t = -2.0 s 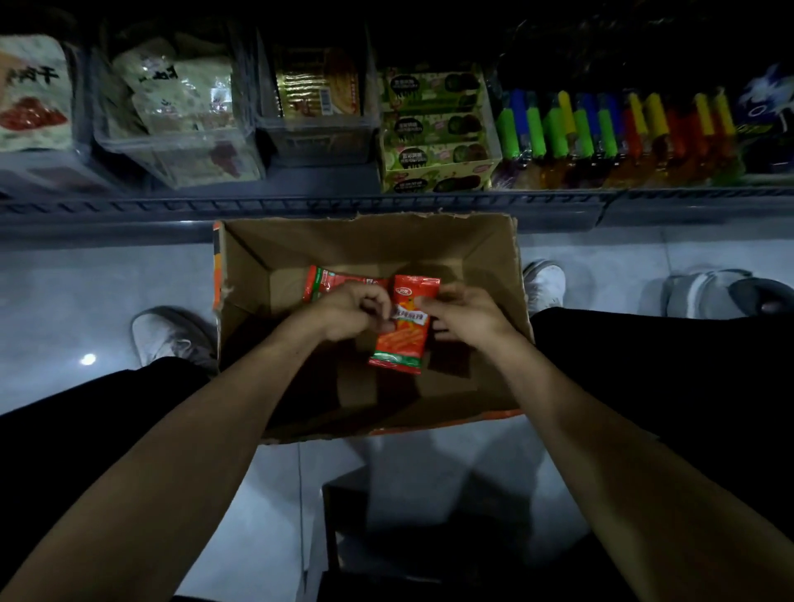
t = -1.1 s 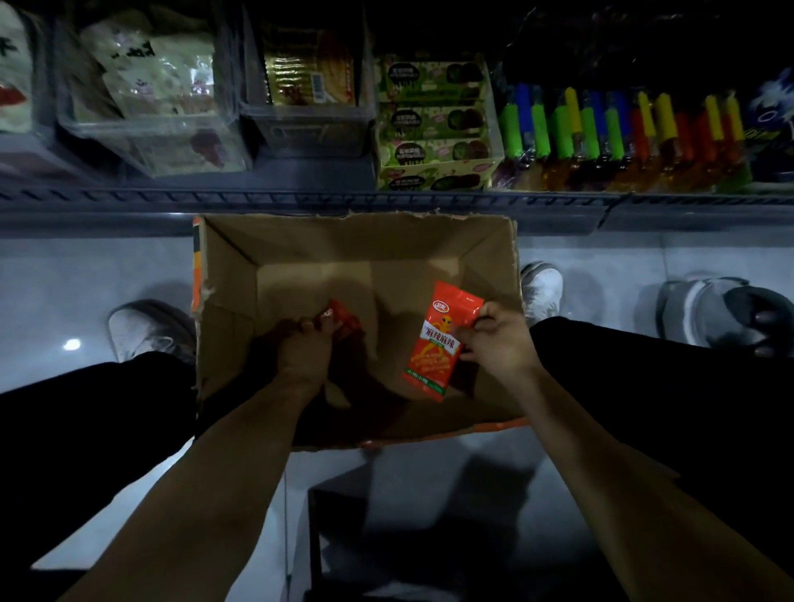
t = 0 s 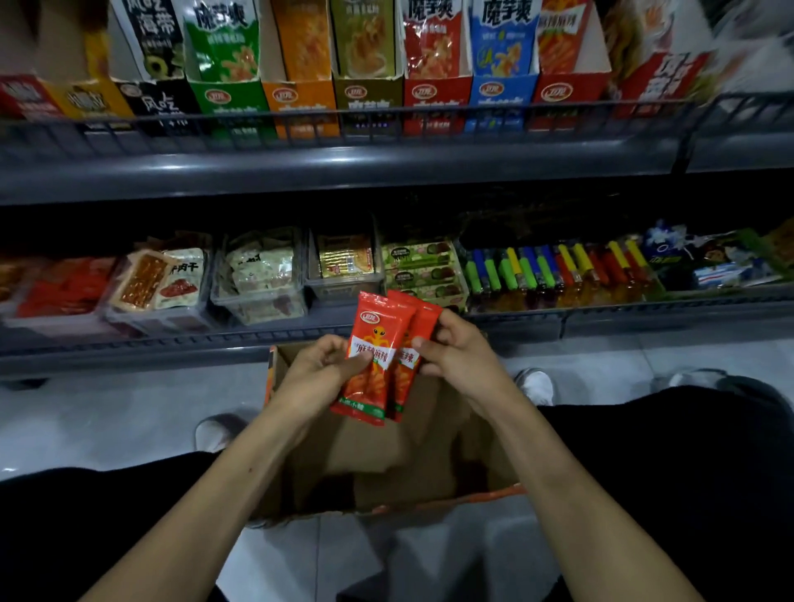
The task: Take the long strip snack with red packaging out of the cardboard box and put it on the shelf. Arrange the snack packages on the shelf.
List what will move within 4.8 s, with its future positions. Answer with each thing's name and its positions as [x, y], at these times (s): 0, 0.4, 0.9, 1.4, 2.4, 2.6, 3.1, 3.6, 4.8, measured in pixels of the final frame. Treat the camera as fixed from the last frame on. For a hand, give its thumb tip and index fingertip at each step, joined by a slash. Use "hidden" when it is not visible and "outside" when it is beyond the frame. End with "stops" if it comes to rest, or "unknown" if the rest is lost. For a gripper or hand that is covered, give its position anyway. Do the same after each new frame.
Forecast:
red strip snack packet: [372, 356] [432, 272] outside outside [575, 7] stops
green and white snack packets: [223, 40] [223, 40] [223, 40] [223, 40] [223, 40] [223, 40] [225, 46] [226, 36] [218, 12]
left hand: [373, 356]/[363, 358] [422, 274]/[402, 271] [518, 84]/[537, 22] [510, 117]/[534, 50] [455, 107]/[461, 59] [300, 119]/[303, 91] [181, 140]/[150, 72] [201, 145]/[198, 58] [242, 141]/[229, 44]
right hand: [409, 336]/[407, 316] [435, 257]/[446, 220] outside outside [524, 71]/[514, 72] [415, 87]/[408, 87] [157, 4]/outside [171, 18]/outside outside

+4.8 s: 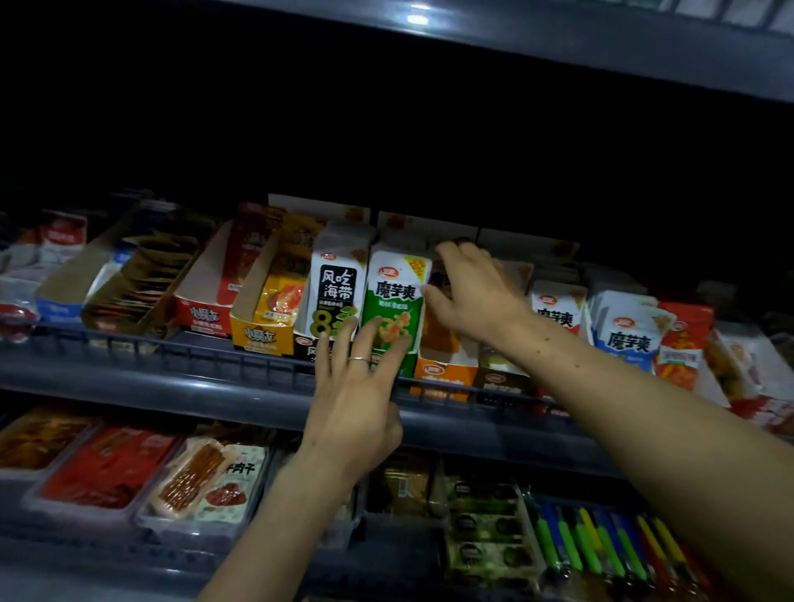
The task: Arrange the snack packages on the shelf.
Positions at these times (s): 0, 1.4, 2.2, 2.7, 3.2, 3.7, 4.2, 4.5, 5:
olive and white snack packets: [517, 279] [498, 310] stops
red and white snack packets: [557, 310] hidden [556, 334] [543, 334] [549, 333] [549, 331] [553, 326] stops
left hand: [385, 402]/[403, 329] [451, 437]/[487, 362] [470, 421]/[494, 353] [506, 434]/[543, 376] [508, 435]/[542, 374] [509, 435]/[541, 376] [530, 426]/[558, 361] [583, 424]/[622, 368] [584, 430]/[614, 370]
right hand: [420, 288]/[435, 249] [491, 332]/[496, 270] [551, 302]/[550, 258] [547, 350]/[538, 282] [556, 350]/[548, 274] [550, 344]/[544, 277] [587, 327]/[593, 257] [625, 378]/[628, 283] [622, 379]/[633, 276]

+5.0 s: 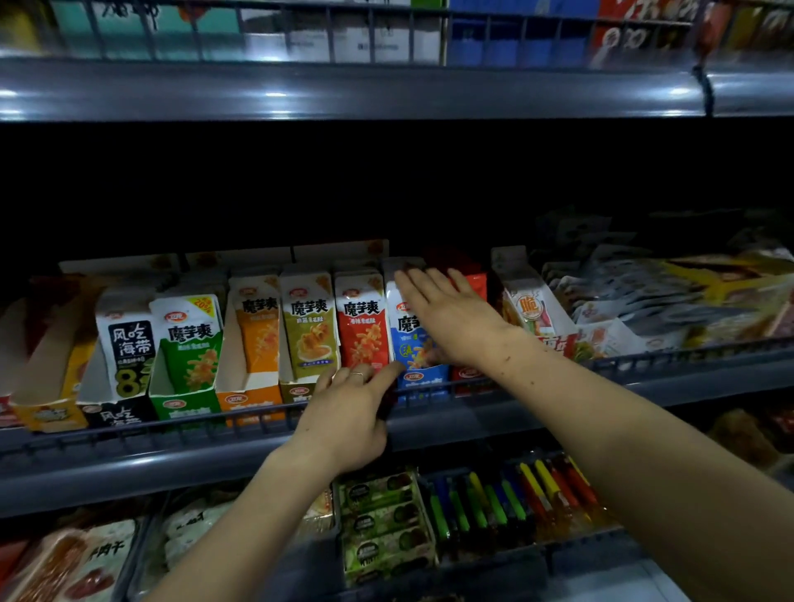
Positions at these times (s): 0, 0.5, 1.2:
red strip snack packet: [475, 289] [462, 324] [465, 319]
left hand: [382, 414]/[402, 352] [442, 394]/[467, 344] [439, 398]/[465, 349]
right hand: [420, 356]/[401, 265] [469, 346]/[446, 266] [479, 345]/[462, 260]

